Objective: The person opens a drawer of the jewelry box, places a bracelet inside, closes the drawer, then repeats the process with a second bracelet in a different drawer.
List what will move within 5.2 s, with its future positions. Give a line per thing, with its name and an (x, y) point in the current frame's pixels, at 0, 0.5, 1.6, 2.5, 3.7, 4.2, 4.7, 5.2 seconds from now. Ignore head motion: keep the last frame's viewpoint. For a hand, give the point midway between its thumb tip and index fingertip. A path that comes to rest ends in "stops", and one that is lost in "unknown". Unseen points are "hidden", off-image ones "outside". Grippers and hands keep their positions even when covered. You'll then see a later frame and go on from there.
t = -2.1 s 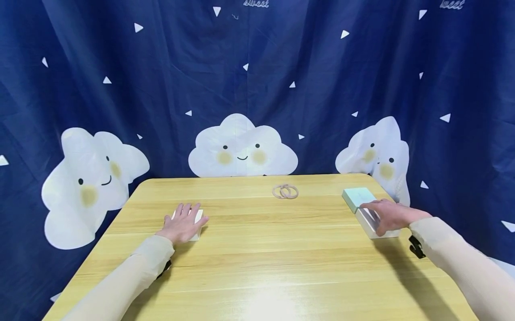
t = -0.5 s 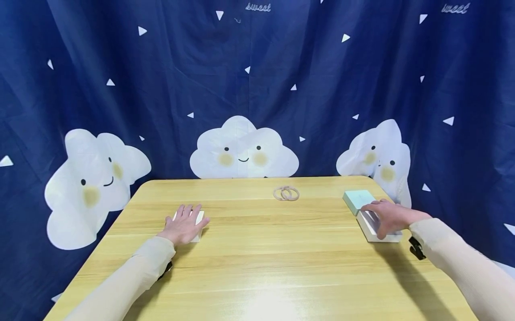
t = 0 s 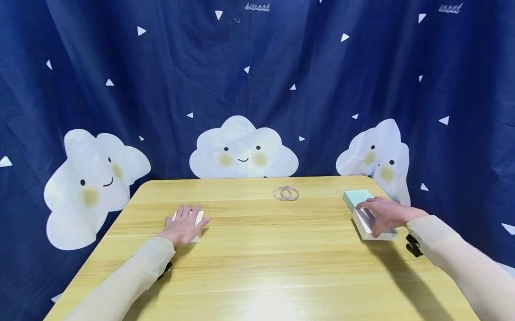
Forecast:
pale pink jewelry box with sliding drawer: (373, 224) (364, 221) (345, 216) (321, 211) (293, 211) (282, 213) (273, 216) (266, 217)
right hand: (365, 223) (355, 220) (334, 215) (312, 212) (282, 210) (272, 213) (262, 216) (254, 217)

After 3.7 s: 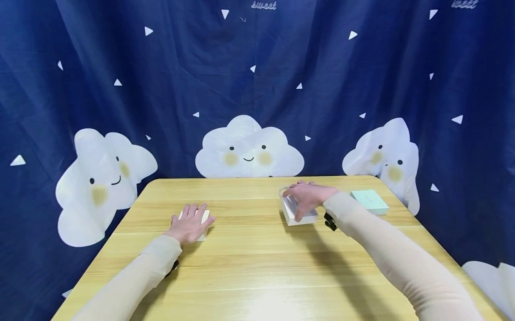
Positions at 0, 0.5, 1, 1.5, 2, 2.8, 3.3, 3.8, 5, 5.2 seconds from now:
pale pink jewelry box with sliding drawer: (299, 210) (288, 212) (279, 216) (272, 216) (267, 216) stops
right hand: (288, 210) (278, 213) (268, 215) (260, 216) (254, 217) (249, 219) (250, 219) (257, 216) (279, 218) (280, 219)

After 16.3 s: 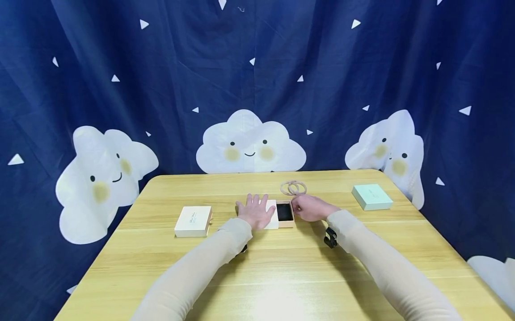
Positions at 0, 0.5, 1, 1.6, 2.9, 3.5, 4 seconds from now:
right hand: (296, 215) (299, 214) (296, 214) (297, 200) (292, 190) stops

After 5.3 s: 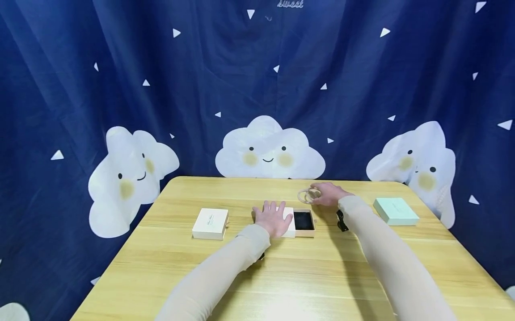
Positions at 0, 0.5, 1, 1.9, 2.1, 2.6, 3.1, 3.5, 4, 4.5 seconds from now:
pale pink bangle bracelet: (314, 195) (315, 194) (319, 196) (314, 205) (313, 208) (312, 212) (308, 216) (305, 217) stops
right hand: (310, 196) (311, 194) (315, 195) (310, 205) (310, 209) (309, 215) (306, 217) (304, 219) (299, 220) (295, 221)

